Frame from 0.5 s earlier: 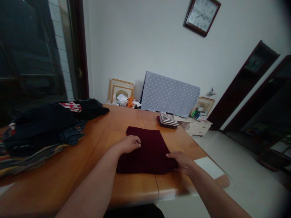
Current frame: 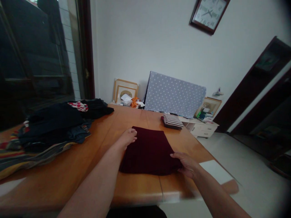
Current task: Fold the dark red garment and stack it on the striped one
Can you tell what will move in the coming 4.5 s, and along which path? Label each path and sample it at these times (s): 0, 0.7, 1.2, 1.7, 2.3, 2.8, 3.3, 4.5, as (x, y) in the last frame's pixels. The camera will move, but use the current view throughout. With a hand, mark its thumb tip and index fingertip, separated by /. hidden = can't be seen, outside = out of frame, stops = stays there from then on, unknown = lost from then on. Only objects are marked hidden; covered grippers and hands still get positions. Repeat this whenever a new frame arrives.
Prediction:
dark red garment: (149, 152) (140, 151) (138, 146) (138, 145) (137, 151) (138, 150) (140, 149) (148, 142)
left hand: (137, 133)/(137, 133) (129, 124)/(134, 131) (130, 124)/(137, 129) (130, 124)/(136, 129) (135, 135)/(132, 134) unknown
right hand: (171, 156)/(170, 155) (147, 145)/(143, 138) (129, 157)/(128, 146) (126, 162)/(123, 150) (152, 141)/(152, 144) (144, 144)/(147, 144) (148, 139)/(150, 139) (159, 138)/(158, 130)

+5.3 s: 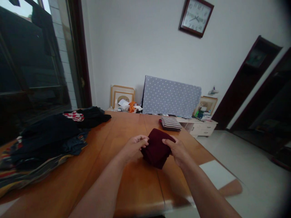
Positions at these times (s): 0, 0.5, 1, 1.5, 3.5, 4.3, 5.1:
dark red garment: (157, 148) (161, 142) (155, 153) (156, 153) (145, 165) (148, 169) (152, 166)
right hand: (163, 141)/(163, 137) (161, 151)/(160, 140) (170, 144)/(168, 141) (169, 144)/(168, 150) (171, 162)/(172, 162) (172, 157)/(170, 152) (171, 152)/(170, 155)

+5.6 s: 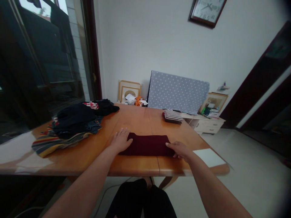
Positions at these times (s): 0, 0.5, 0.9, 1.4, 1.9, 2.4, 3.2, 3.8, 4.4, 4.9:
dark red garment: (148, 145) (141, 142) (139, 143) (140, 139) (141, 137) (148, 148) (156, 148) (157, 143) (154, 140) (153, 140)
left hand: (132, 139)/(130, 131) (129, 143)/(124, 141) (124, 142)/(121, 143) (128, 144)/(130, 141) (137, 154)/(139, 150) (133, 150)/(133, 151) (148, 146)/(146, 140) (157, 147)/(156, 141) (164, 145)/(166, 144) (161, 158)/(162, 145)
right hand: (167, 144)/(170, 148) (160, 130)/(161, 126) (146, 140)/(145, 141) (140, 137)/(140, 143) (136, 138)/(138, 143) (164, 153)/(162, 152) (176, 153)/(174, 147) (181, 149)/(179, 147) (176, 142)/(173, 146) (169, 143)/(169, 136)

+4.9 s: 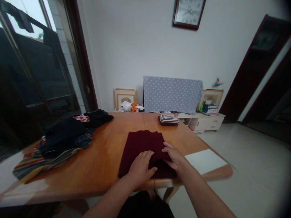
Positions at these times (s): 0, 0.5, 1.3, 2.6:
dark red garment: (145, 149) (146, 156) (122, 157) (127, 156)
left hand: (155, 169)/(155, 154) (143, 145)/(144, 136) (76, 155)/(71, 153) (112, 171)/(122, 160)
right hand: (162, 151)/(163, 142) (153, 134)/(152, 134) (125, 139)/(127, 139) (123, 137)/(125, 133)

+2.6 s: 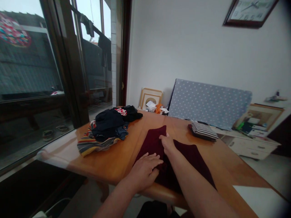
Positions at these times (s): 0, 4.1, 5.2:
dark red garment: (165, 160) (159, 157) (158, 156)
left hand: (155, 172)/(165, 164) (153, 153)/(149, 148) unknown
right hand: (159, 138)/(160, 134) (171, 148)/(170, 146) (164, 162)/(161, 156)

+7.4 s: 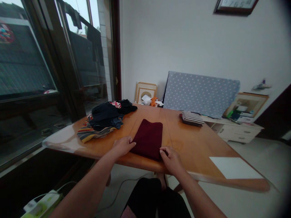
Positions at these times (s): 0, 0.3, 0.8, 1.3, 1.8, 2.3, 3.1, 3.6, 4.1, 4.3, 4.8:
dark red garment: (148, 139) (150, 138) (152, 139) (156, 146) (154, 146) (154, 147) (154, 137) (154, 133) (155, 132) (155, 132) (159, 132)
left hand: (135, 143)/(131, 144) (139, 149)/(140, 147) (141, 159)/(144, 150) (152, 152)/(152, 151) (145, 145)/(147, 141) (145, 146)/(147, 144) (146, 139)/(147, 140) (148, 123)/(146, 132) (148, 123)/(147, 127) (148, 120)/(147, 122) (156, 129)/(155, 126)
right hand: (163, 151)/(160, 150) (158, 157)/(156, 152) (162, 155)/(159, 151) (166, 150)/(162, 146) (174, 159)/(167, 152) (171, 173)/(164, 161) (166, 136)/(162, 137) (163, 125)/(161, 129) (163, 124)/(161, 126) (163, 124)/(161, 127) (167, 122)/(166, 126)

